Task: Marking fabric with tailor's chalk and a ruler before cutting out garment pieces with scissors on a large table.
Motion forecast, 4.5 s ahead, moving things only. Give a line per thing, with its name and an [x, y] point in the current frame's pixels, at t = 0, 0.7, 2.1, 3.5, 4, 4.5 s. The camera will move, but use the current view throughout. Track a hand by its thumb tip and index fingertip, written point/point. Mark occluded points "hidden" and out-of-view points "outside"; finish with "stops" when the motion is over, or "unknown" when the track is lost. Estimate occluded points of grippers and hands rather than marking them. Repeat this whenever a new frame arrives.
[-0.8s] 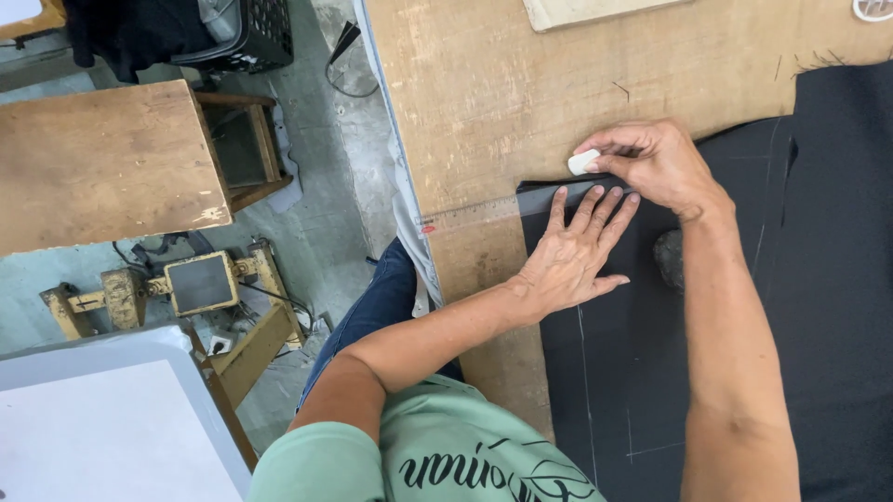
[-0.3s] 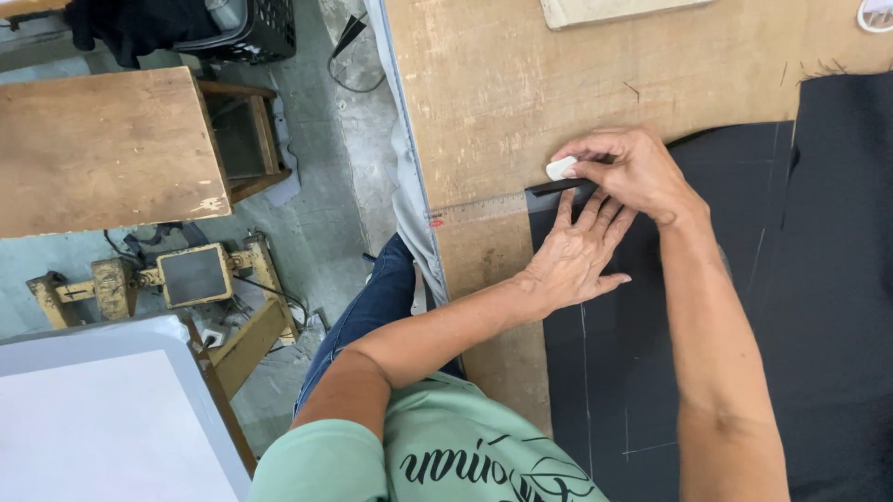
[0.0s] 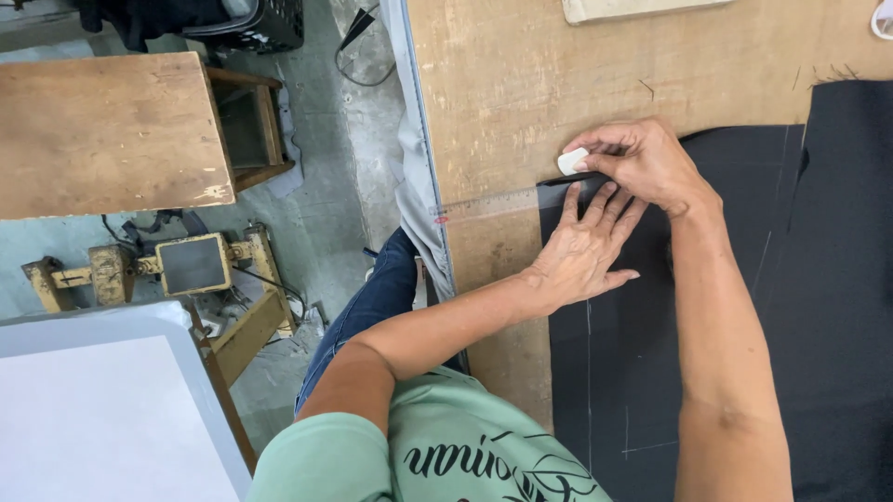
white tailor's chalk: [572, 162] [569, 162] [633, 500] outside [696, 386] [629, 408]
clear plastic ruler: [539, 199] [513, 201] [517, 94] [515, 85] stops
dark grey stone weight: [687, 259] [687, 259] [687, 259] [702, 254] [726, 104] [738, 68]
chalk-marked black fabric piece: [659, 356] [659, 356] [659, 356] [651, 322] [701, 287] [660, 268]
left hand: [631, 275]/[640, 198] [604, 281]/[618, 202] [611, 204]/[638, 158] [669, 270]/[735, 246] [697, 138]/[762, 73] [708, 102]/[768, 30]
right hand: [573, 172]/[566, 149] [566, 176]/[559, 152] [645, 494]/[632, 498] [662, 474]/[658, 488] [696, 348]/[711, 355] [634, 376]/[630, 389]

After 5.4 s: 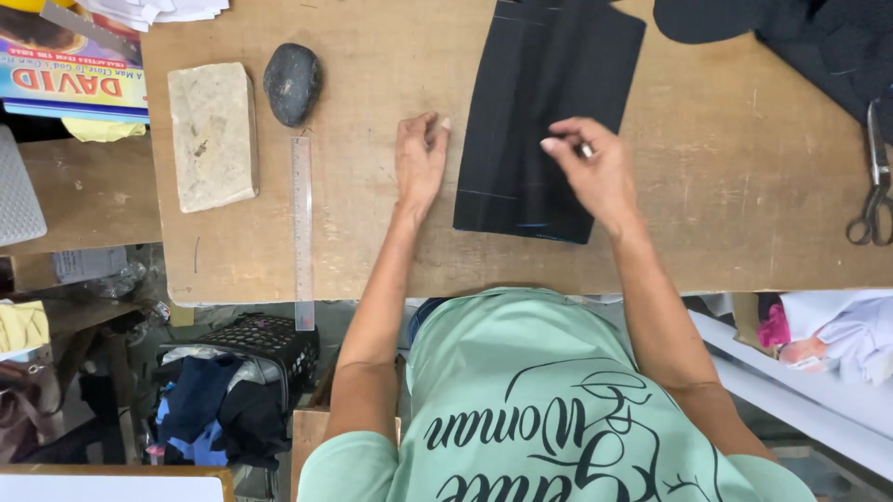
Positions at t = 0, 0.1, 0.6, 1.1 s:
white tailor's chalk: [586, 151] [591, 161] [663, 185] [661, 183]
chalk-marked black fabric piece: [541, 123] [533, 124] [545, 122] [575, 125]
left hand: [448, 126]/[436, 116] [464, 127]/[447, 118] [506, 138]/[499, 125] [560, 171]/[534, 140]
right hand: [555, 143]/[562, 130] [556, 150]/[559, 142] [657, 164]/[659, 162] [650, 166]/[651, 166]

